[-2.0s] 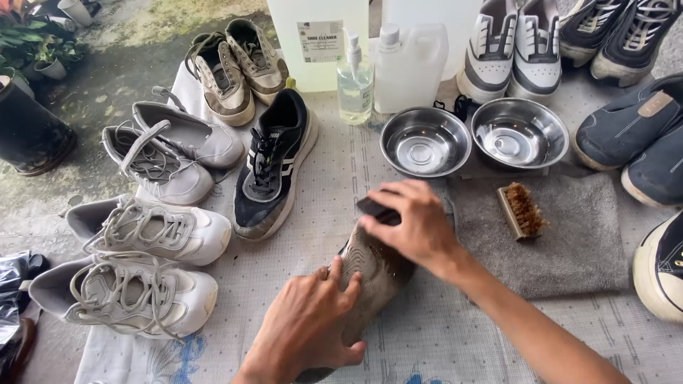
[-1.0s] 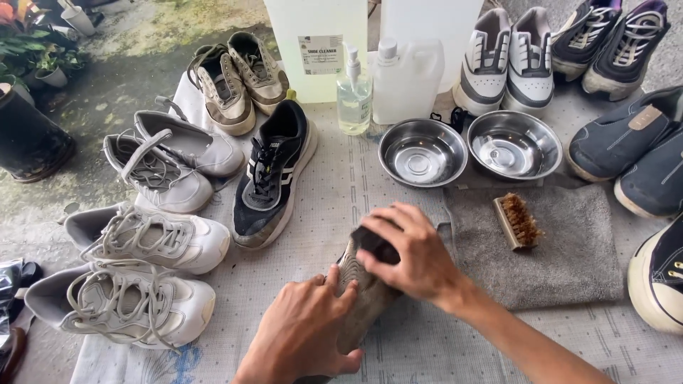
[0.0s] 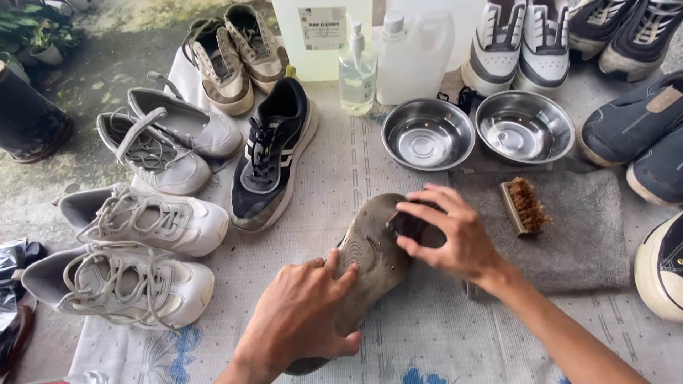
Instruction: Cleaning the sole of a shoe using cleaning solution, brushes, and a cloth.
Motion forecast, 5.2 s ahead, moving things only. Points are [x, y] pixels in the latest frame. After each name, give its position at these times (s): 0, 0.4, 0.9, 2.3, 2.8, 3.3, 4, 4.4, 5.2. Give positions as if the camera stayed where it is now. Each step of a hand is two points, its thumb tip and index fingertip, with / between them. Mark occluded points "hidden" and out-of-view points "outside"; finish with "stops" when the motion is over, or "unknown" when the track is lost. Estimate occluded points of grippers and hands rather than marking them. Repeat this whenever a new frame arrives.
dark-backed scrub brush: [416, 226] [406, 247] [422, 233] [432, 232] [409, 252] [375, 222] [377, 217] [399, 204] [402, 215]
left hand: [362, 342]/[353, 267] [359, 341]/[348, 275] [360, 340]/[346, 273] [350, 324]/[345, 266] [359, 335]/[344, 273] [360, 337]/[345, 275] [360, 336]/[344, 274] [360, 339]/[342, 279] [361, 336]/[343, 272]
right hand: [399, 244]/[401, 206] [401, 280]/[392, 239] [413, 265]/[410, 226] [418, 262]/[423, 221] [402, 284]/[395, 243] [356, 239]/[362, 203] [359, 236]/[366, 201] [381, 216]/[391, 185] [381, 230]/[389, 196]

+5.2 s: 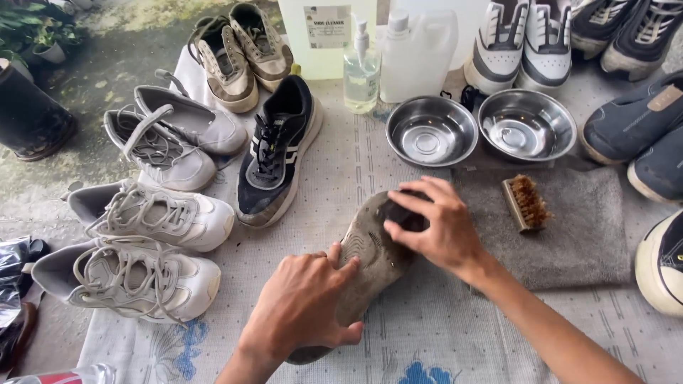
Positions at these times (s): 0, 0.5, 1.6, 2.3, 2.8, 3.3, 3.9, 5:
sneaker with dirty gray sole: [359, 282] [358, 281] [352, 282] [362, 284] [363, 284] [358, 282] [355, 283] [414, 232]
dark-backed scrub brush: [407, 212] [413, 225] [430, 253] [410, 193] [442, 207] [431, 200] [445, 213] [464, 130]
left hand: [366, 331]/[348, 268] [365, 331]/[347, 273] [357, 326]/[349, 269] [365, 339]/[351, 270] [363, 337]/[350, 270] [378, 329]/[342, 276] [365, 276]/[365, 200] [400, 255]/[392, 180]
right hand: [386, 227]/[393, 193] [405, 250]/[401, 213] [428, 289]/[419, 249] [397, 202]/[390, 185] [444, 224]/[424, 198] [437, 206]/[417, 187] [451, 224]/[429, 198] [418, 200]/[441, 128]

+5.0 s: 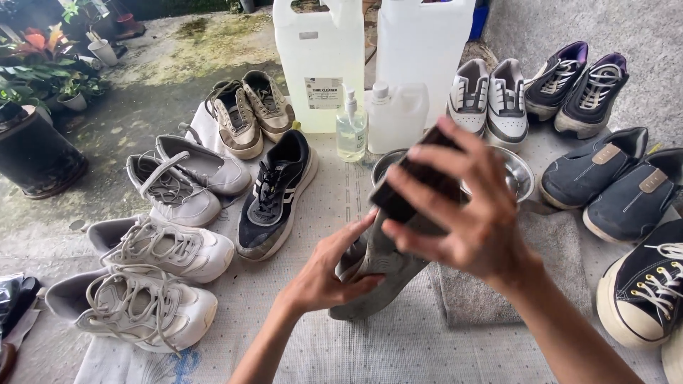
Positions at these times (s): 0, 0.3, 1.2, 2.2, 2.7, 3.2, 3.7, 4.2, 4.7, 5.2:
sneaker with dirty gray sole: [391, 261] [395, 251] [390, 240] [400, 242] [404, 249] [386, 266] [406, 251] [385, 268] [396, 264] [417, 249]
dark-backed scrub brush: [416, 176] [434, 169] [403, 244] [403, 250] [444, 177] [409, 223] [436, 175] [410, 229] [427, 205] [470, 168]
left hand: [379, 282]/[371, 217] [385, 286]/[376, 230] [383, 288]/[380, 239] [379, 285]/[378, 234] [390, 281]/[387, 225] [380, 276]/[376, 223] [385, 278]/[380, 224] [383, 281]/[385, 249] [385, 281]/[378, 228] [392, 291]/[388, 241]
right hand: [386, 229]/[399, 175] [406, 223]/[421, 162] [388, 280]/[391, 251] [383, 275]/[378, 260] [405, 220]/[435, 166] [384, 262]/[384, 220] [401, 216]/[430, 161] [386, 264]/[392, 221] [394, 236]/[422, 183] [461, 187]/[473, 145]

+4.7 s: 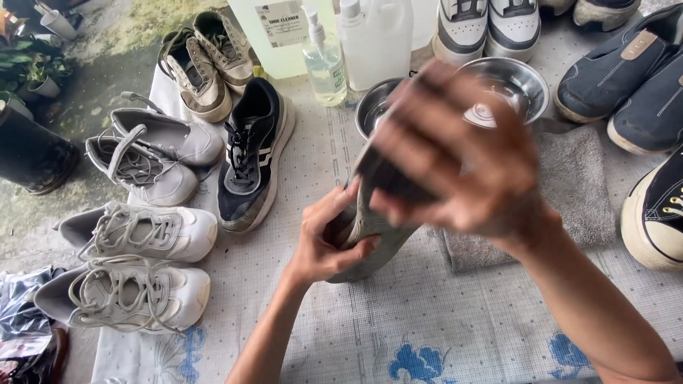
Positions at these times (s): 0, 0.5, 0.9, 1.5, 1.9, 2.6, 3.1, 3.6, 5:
sneaker with dirty gray sole: [384, 219] [406, 199] [401, 196] [395, 189] [385, 192] [385, 193] [375, 187] [386, 189] [390, 193]
dark-backed scrub brush: [403, 149] [455, 89] [446, 102] [442, 102] [431, 98] [443, 100] [407, 188] [450, 129] [450, 179]
left hand: [375, 239]/[358, 181] [383, 248]/[371, 195] [378, 247]/[363, 195] [372, 241]/[354, 187] [367, 239]/[350, 177] [369, 238]/[354, 180] [365, 239]/[349, 180] [368, 241]/[354, 182] [369, 240]/[362, 180]
right hand: [367, 194]/[392, 121] [443, 119]/[458, 54] [432, 141]/[448, 70] [430, 144]/[435, 63] [391, 163]/[413, 81] [403, 165]/[426, 82] [394, 232]/[382, 200] [423, 182]/[445, 120] [433, 173]/[431, 193]

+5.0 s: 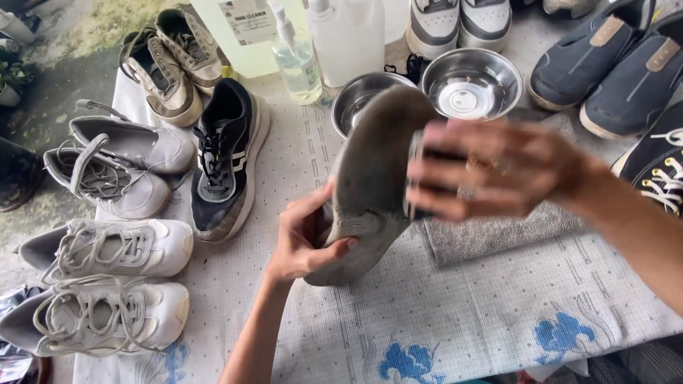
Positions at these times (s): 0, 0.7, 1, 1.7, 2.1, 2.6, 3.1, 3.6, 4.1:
sneaker with dirty gray sole: [369, 192] [341, 275] [328, 286] [325, 283] [320, 282] [322, 285] [352, 279] [343, 262] [347, 259]
dark-backed scrub brush: [429, 176] [418, 206] [405, 226] [414, 220] [409, 221] [408, 215] [419, 182] [394, 166] [391, 150]
left hand: [351, 242]/[339, 181] [333, 274]/[337, 207] [329, 263]/[345, 216] [327, 260]/[340, 215] [321, 257]/[339, 215] [324, 262]/[340, 216] [338, 303]/[336, 230] [349, 295]/[348, 256] [353, 294]/[357, 265]
right hand: [412, 170]/[410, 192] [423, 264]/[395, 209] [409, 274]/[387, 229] [400, 258]/[399, 211] [410, 268]/[394, 224] [418, 251]/[399, 212] [433, 196]/[410, 152] [392, 186]/[379, 143] [396, 157]/[379, 132]

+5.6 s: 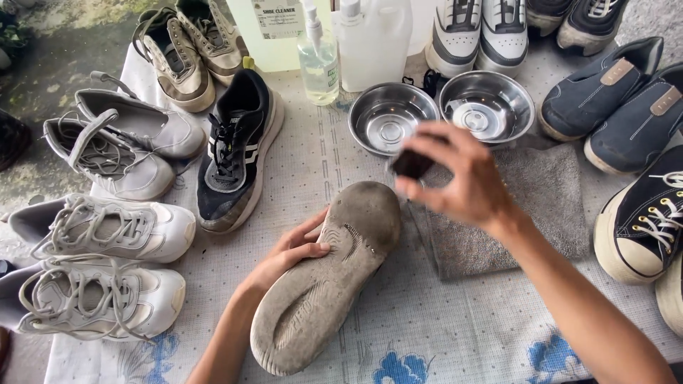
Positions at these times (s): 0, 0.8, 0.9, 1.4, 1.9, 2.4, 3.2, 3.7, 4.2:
dark-backed scrub brush: [416, 159] [381, 123] [380, 123] [392, 123] stops
wooden brush with brown bristles: [485, 179] [485, 179] [485, 179] [476, 188] [455, 176] [494, 95] [588, 180] [590, 189] hidden
folded gray towel: [512, 205] [512, 205] [512, 205] [512, 205] [512, 205] [512, 205] [512, 205] [497, 211] [578, 174]
left hand: [330, 249]/[337, 204] [332, 263]/[327, 206] [332, 263]/[326, 207] [320, 260]/[327, 210] [322, 261]/[328, 210] [322, 261]/[329, 210] [321, 260]/[327, 209] [321, 262]/[329, 212] [327, 265]/[328, 212]
right hand: [396, 187]/[401, 149] [369, 140]/[378, 117] [370, 141]/[378, 118] [451, 177]/[479, 156] [464, 196]/[469, 150] [488, 105]/[513, 91] [567, 194]/[611, 176] [491, 250]/[480, 234] [628, 161]/[633, 140]

